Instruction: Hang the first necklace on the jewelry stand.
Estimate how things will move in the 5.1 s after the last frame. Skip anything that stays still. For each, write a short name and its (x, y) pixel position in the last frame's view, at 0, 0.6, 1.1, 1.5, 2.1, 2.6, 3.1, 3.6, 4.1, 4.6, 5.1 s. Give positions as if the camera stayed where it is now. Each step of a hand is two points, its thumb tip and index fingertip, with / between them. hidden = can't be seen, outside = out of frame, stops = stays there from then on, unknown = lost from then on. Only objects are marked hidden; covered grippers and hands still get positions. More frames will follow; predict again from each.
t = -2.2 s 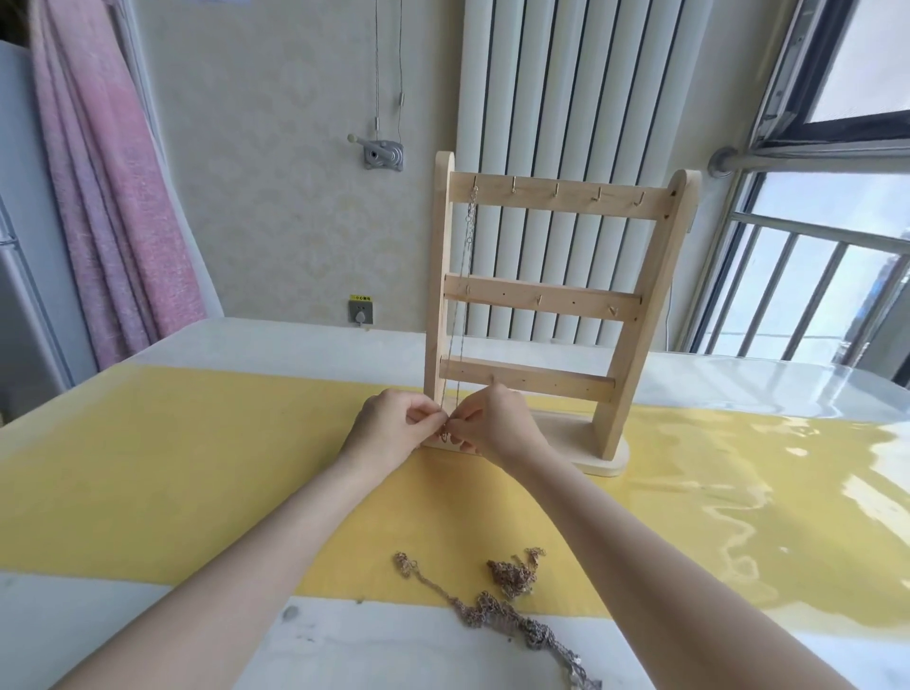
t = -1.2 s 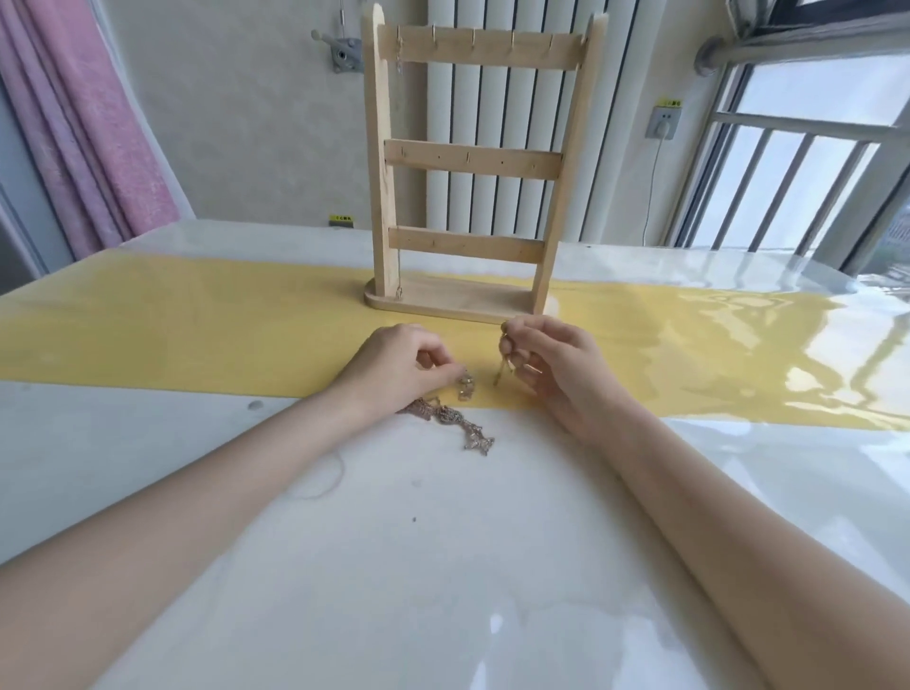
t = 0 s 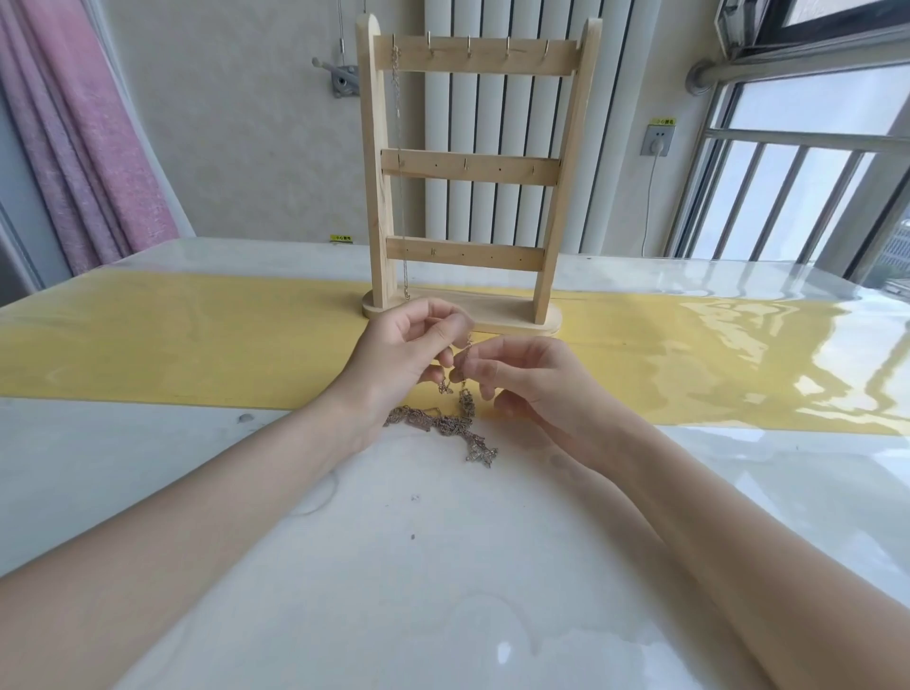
thin gold chain necklace: (455, 367) (469, 349) (489, 349) (490, 355) (477, 372) (487, 366) (489, 372) (477, 373) stops
left hand: (461, 320)/(475, 327) (458, 323)/(471, 332) (446, 323)/(466, 338) (454, 358)/(464, 352) (475, 370)/(480, 351) (478, 358)/(482, 360) (491, 352)/(489, 348) (478, 338)/(481, 349) (484, 336)/(483, 342) (479, 330)/(477, 333) (484, 345)/(468, 316)
right hand: (463, 369)/(459, 372) (488, 340)/(481, 350) (511, 341)/(496, 339) (512, 339)/(499, 346) (473, 358)/(483, 367) (491, 348)/(492, 356) (488, 345)/(492, 345) (477, 340)/(483, 348) (483, 342)/(489, 356) (478, 345)/(498, 336) (485, 352)/(513, 321)

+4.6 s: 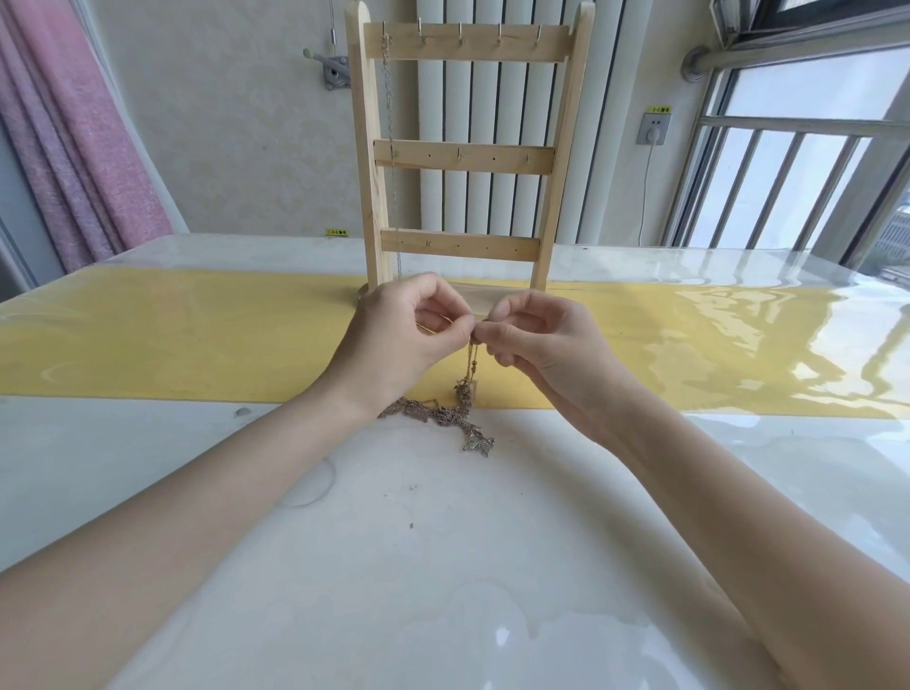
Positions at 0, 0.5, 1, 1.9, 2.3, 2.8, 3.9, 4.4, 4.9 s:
thin gold chain necklace: (472, 359) (474, 358) (479, 365) (458, 344) (461, 348) (463, 349) (468, 355) (471, 364) (485, 360)
left hand: (474, 320)/(471, 323) (480, 335)/(462, 306) (455, 352)/(468, 342) (462, 315)/(470, 317) (461, 306)/(469, 313) (450, 304)/(461, 309) (469, 317)/(469, 330) (475, 333)/(478, 336) (480, 322)/(483, 322)
right hand: (473, 335)/(493, 326) (480, 342)/(508, 310) (485, 347)/(510, 318) (475, 348)/(478, 331) (487, 332)/(492, 311) (482, 333)/(490, 322) (483, 330)/(470, 328) (480, 335)/(483, 347) (489, 326)/(489, 337)

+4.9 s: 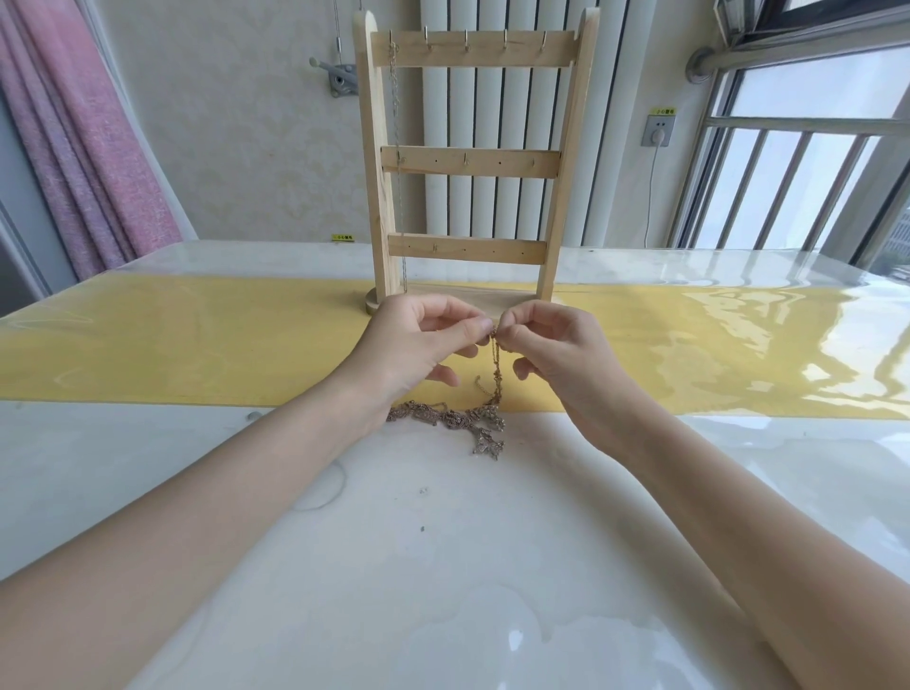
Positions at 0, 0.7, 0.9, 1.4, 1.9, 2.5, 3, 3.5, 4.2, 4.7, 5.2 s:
thin gold chain necklace: (495, 364) (521, 380) (514, 386) (492, 394) stops
silver beaded chain necklace: (485, 418) (485, 418) (488, 416) (470, 351) (482, 356) (481, 354) (468, 345) (466, 332) (467, 332) (475, 329) (474, 324)
left hand: (489, 326)/(491, 326) (495, 399)/(510, 401) (489, 409)/(499, 408) (478, 343)/(476, 338) (482, 360)/(481, 361) (478, 358)/(469, 352) (479, 349)/(473, 334) (467, 323)/(464, 312) (471, 326)/(473, 325) (479, 326)/(483, 337) (475, 321)/(472, 314)
right hand: (497, 330)/(498, 341) (522, 353)/(523, 355) (515, 358)/(520, 362) (498, 335)/(489, 348) (490, 355)/(499, 358) (502, 348)/(508, 335) (479, 337)/(485, 340) (482, 339)/(483, 327) (481, 332)/(480, 329) (477, 328)/(483, 345) (472, 343)/(469, 332)

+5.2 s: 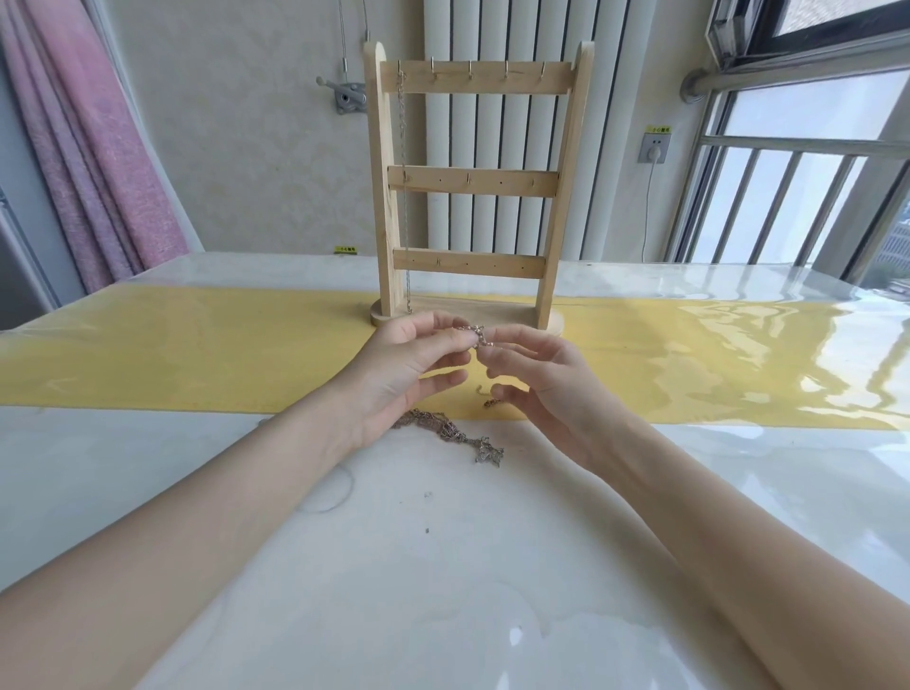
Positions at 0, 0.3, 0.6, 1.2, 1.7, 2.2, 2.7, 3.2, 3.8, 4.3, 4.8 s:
silver beaded chain necklace: (479, 337) (474, 362) (476, 364) (474, 371) (488, 343) (475, 342) (476, 357) (485, 338) (478, 356) (477, 377) (476, 383)
left hand: (478, 333)/(475, 327) (475, 349)/(477, 341) (476, 351)/(471, 345) (472, 350)/(471, 343) (483, 325)/(479, 331) (467, 326)/(456, 325) (473, 328)/(470, 334) (484, 348)/(472, 329) (479, 352)/(475, 335) (472, 353)/(471, 342) (472, 374)/(471, 349)
right hand: (474, 354)/(472, 343) (473, 347)/(476, 361) (474, 355)/(472, 362) (479, 368)/(488, 386) (496, 339)/(501, 357) (480, 339)/(484, 344) (487, 358)/(477, 365) (489, 339)/(497, 333) (485, 357)/(482, 370) (487, 352)/(476, 343) (505, 351)/(501, 354)

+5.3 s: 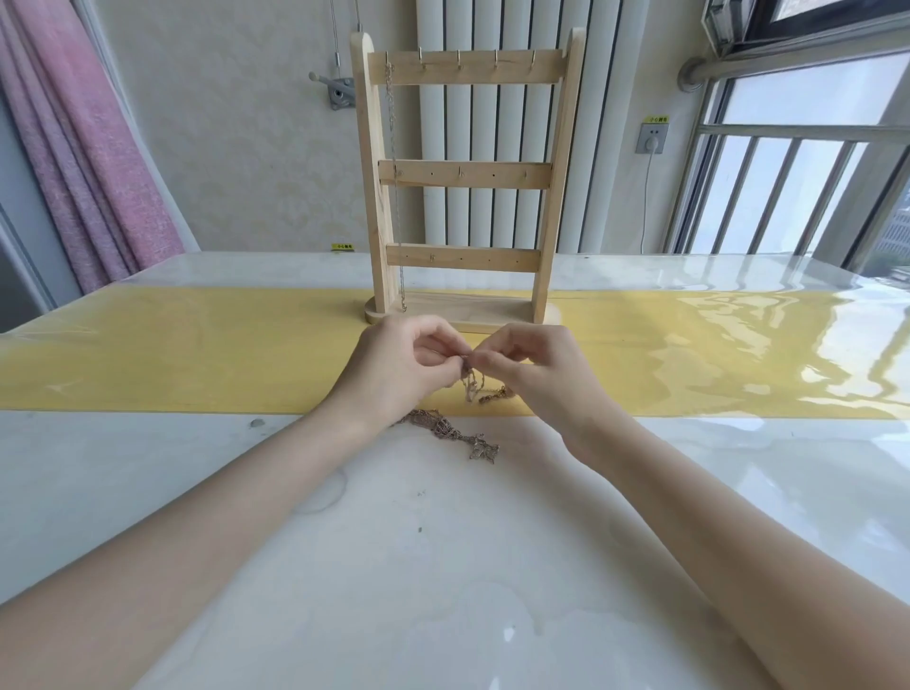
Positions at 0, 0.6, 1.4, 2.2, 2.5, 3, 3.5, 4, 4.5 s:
silver beaded chain necklace: (471, 380) (471, 364) (456, 366) (450, 360) (465, 336) (462, 376) (471, 373) stops
left hand: (462, 365)/(471, 351) (459, 340)/(463, 347) (454, 325)/(456, 327) (439, 325)/(438, 334) (440, 320)/(439, 328) (453, 326)/(460, 325) (463, 337)/(472, 336) (463, 338)/(469, 335) (455, 331)/(454, 330)
right hand: (469, 357)/(474, 371) (471, 363)/(482, 368) (447, 358)/(460, 367) (455, 371)/(474, 380) (507, 331)/(527, 340) (456, 353)/(455, 366) (473, 343)/(478, 361) (475, 334)/(480, 357) (480, 341)/(479, 355)

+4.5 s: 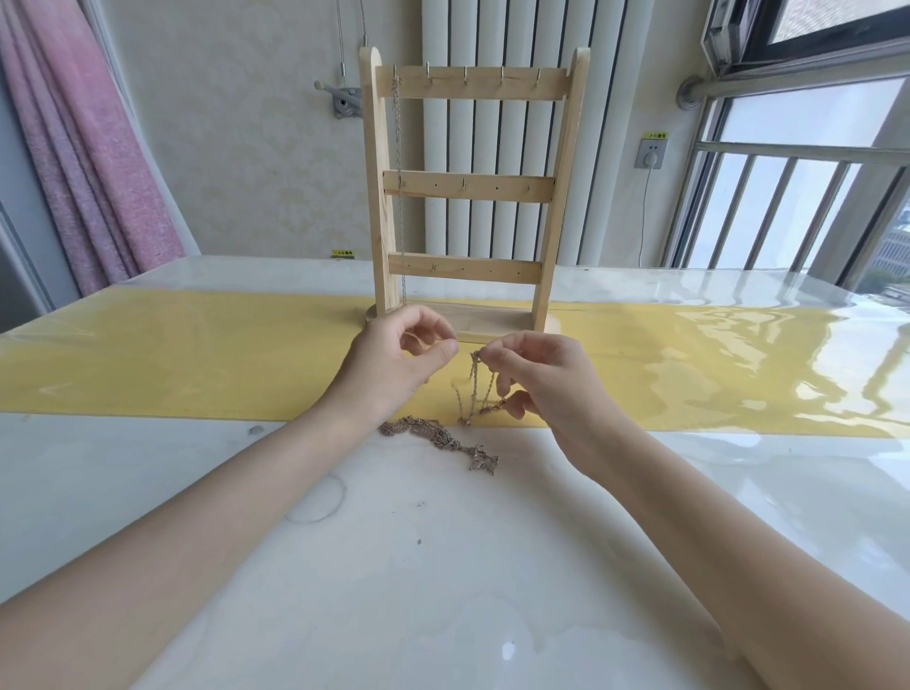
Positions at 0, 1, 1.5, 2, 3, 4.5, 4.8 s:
silver beaded chain necklace: (475, 381) (485, 380) (485, 389) (476, 389) (468, 396) (469, 373) (492, 364)
left hand: (457, 342)/(457, 341) (483, 347)/(479, 353) (481, 370)/(476, 379) (472, 360)/(466, 370) (473, 363)/(457, 365) (461, 346)/(453, 352) (464, 363)/(456, 361)
right hand: (481, 352)/(481, 367) (484, 359)/(497, 373) (488, 372)/(496, 386) (481, 379)/(483, 389) (480, 370)/(485, 386) (491, 369)/(494, 379) (505, 342)/(512, 348)

